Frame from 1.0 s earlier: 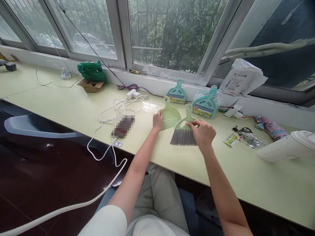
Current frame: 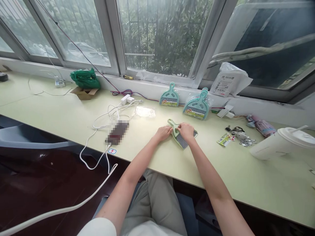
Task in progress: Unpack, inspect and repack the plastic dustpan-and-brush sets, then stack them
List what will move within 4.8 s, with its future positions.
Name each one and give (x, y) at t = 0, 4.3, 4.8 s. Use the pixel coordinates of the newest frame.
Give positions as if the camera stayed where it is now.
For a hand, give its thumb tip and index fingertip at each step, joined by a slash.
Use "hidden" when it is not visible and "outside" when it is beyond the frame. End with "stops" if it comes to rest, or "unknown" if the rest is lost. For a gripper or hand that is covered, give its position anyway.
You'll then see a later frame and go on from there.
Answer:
printed label card: (225, 140) (205, 134) (205, 133)
right hand: (177, 128)/(179, 129) (206, 137)/(206, 134) (206, 137)/(206, 134)

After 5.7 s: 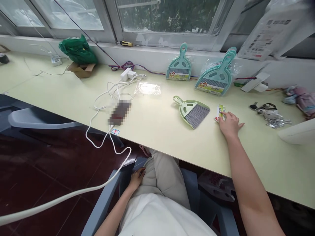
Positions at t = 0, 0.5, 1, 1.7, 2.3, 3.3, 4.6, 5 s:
green dustpan: (192, 109) (192, 109) (192, 109) (192, 109) (192, 109) (201, 104) (198, 106) (195, 108)
green brush with grey bristles: (192, 111) (192, 111) (192, 111) (192, 111) (192, 111) (199, 106) (195, 107) (193, 110)
printed label card: (220, 113) (220, 113) (220, 113) (220, 113) (221, 113) (203, 111) (200, 111) (198, 113)
clear plastic bag: (149, 88) (149, 88) (149, 88) (149, 88) (149, 88) (149, 88) (163, 101) (165, 95)
left hand: (144, 171)/(147, 168) (146, 180)/(146, 171) (162, 166)/(149, 162) (155, 163)/(156, 166) (146, 184)/(146, 178) (198, 110)/(190, 102) (167, 105)/(164, 108) (170, 102)/(168, 99)
right hand: (219, 117)/(220, 113) (220, 117)/(220, 113) (221, 117)/(220, 113) (221, 117)/(221, 113) (221, 117)/(220, 115) (199, 112)/(201, 108) (203, 110)/(205, 108) (201, 112)/(203, 110)

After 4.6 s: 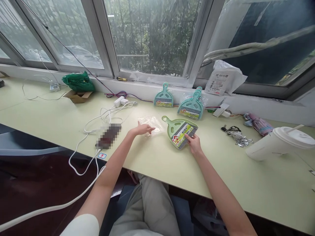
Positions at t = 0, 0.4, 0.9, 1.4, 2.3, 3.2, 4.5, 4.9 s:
green dustpan: (180, 130) (178, 132) (181, 132) (182, 133) (180, 133) (186, 126) (190, 124) (190, 125)
green brush with grey bristles: (179, 131) (176, 133) (179, 133) (181, 134) (179, 135) (186, 127) (190, 126) (190, 126)
printed label card: (183, 134) (181, 136) (184, 135) (186, 137) (183, 137) (187, 132) (191, 131) (191, 130)
clear plastic bag: (152, 125) (154, 120) (160, 121) (159, 120) (158, 119) (180, 120) (187, 122) (189, 124)
left hand: (155, 129)/(152, 132) (158, 127)/(156, 124) (160, 127)/(165, 121) (163, 128)/(161, 125) (160, 124)/(162, 125) (172, 124)/(178, 125) (185, 135)/(187, 132) (188, 140)/(189, 135)
right hand: (185, 134)/(187, 132) (183, 135)/(185, 134) (186, 134)/(188, 133) (188, 136)/(189, 134) (185, 136)/(186, 134) (189, 133)/(191, 131) (194, 131)/(196, 129) (193, 131)/(196, 130)

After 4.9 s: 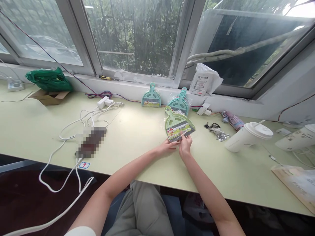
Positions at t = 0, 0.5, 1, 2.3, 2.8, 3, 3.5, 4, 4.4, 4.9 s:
green dustpan: (178, 125) (174, 125) (174, 126) (168, 129) (173, 124) (166, 123) (147, 103) (150, 99) stops
green brush with grey bristles: (178, 126) (174, 126) (174, 127) (168, 130) (173, 125) (167, 124) (147, 105) (150, 100) stops
printed label card: (179, 130) (176, 131) (176, 132) (169, 136) (172, 130) (165, 130) (146, 110) (150, 104) stops
clear plastic bag: (177, 124) (174, 126) (174, 128) (168, 131) (173, 125) (166, 124) (147, 105) (150, 100) stops
left hand: (177, 140)/(177, 135) (170, 134)/(168, 129) (170, 135)/(167, 128) (164, 136)/(164, 131) (162, 133)/(162, 132) (153, 128)/(151, 122) (137, 111)/(138, 109) (142, 104)/(140, 99) (141, 104)/(139, 100) (136, 108)/(135, 105)
right hand: (181, 131)/(183, 129) (178, 131)/(178, 130) (177, 132)/(178, 131) (178, 135)/(181, 129) (181, 134)/(185, 131) (172, 131)/(178, 129) (156, 110)/(157, 108) (158, 105)/(162, 99) (158, 105)/(163, 98) (169, 109)/(172, 104)

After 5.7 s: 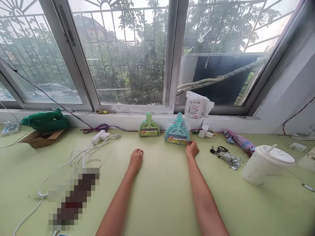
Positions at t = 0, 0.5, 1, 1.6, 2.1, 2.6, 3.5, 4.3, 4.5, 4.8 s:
light blue dustpan: (177, 132) (162, 145) (149, 152) (151, 150) (159, 151) (162, 156) (154, 159) stops
light blue brush: (177, 134) (162, 147) (149, 153) (151, 152) (159, 154) (162, 159) (154, 165) stops
printed label card: (177, 140) (162, 156) (152, 161) (153, 160) (163, 165) (167, 174) (199, 167) (203, 173) stops
clear plastic bag: (177, 134) (162, 149) (150, 155) (151, 153) (160, 156) (163, 161) (118, 154) stops
packaged teal dustpan set: hidden (179, 134) (176, 132) (177, 131) (174, 164) (174, 164) (174, 164) (174, 138) (176, 134) (177, 132)
left hand: (141, 155)/(144, 152) (151, 154)/(150, 149) (144, 152)/(144, 150) (144, 151)/(145, 150) (155, 161)/(154, 153) (146, 156)/(151, 158) (145, 157)/(147, 157) (146, 158)/(146, 160) unknown
right hand: (189, 142)/(189, 142) (177, 149)/(176, 151) (177, 147)/(173, 145) (182, 144)/(178, 141) (169, 165)/(166, 169) (169, 168)/(173, 162) (200, 161)/(205, 163) (177, 145)/(172, 141) (177, 139)/(174, 137) (179, 142)/(176, 138)

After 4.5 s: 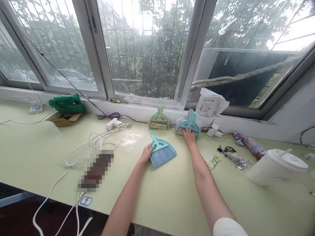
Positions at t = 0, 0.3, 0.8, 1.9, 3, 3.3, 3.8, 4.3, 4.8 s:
light blue dustpan: (162, 150) (162, 149) (168, 151) (154, 157) (154, 158) (154, 158) (154, 157) (159, 160) (179, 160)
light blue brush: (162, 153) (162, 153) (166, 157) (193, 177) (193, 177) (193, 177) (192, 178) (182, 171) (177, 162)
right hand: (186, 134)/(182, 132) (188, 136)/(184, 133) (168, 153)/(168, 150) (189, 145)/(184, 140) (191, 133)/(185, 126) (191, 133)/(185, 127) (186, 156)/(189, 158) (179, 161)/(181, 161) (174, 158)/(173, 158)

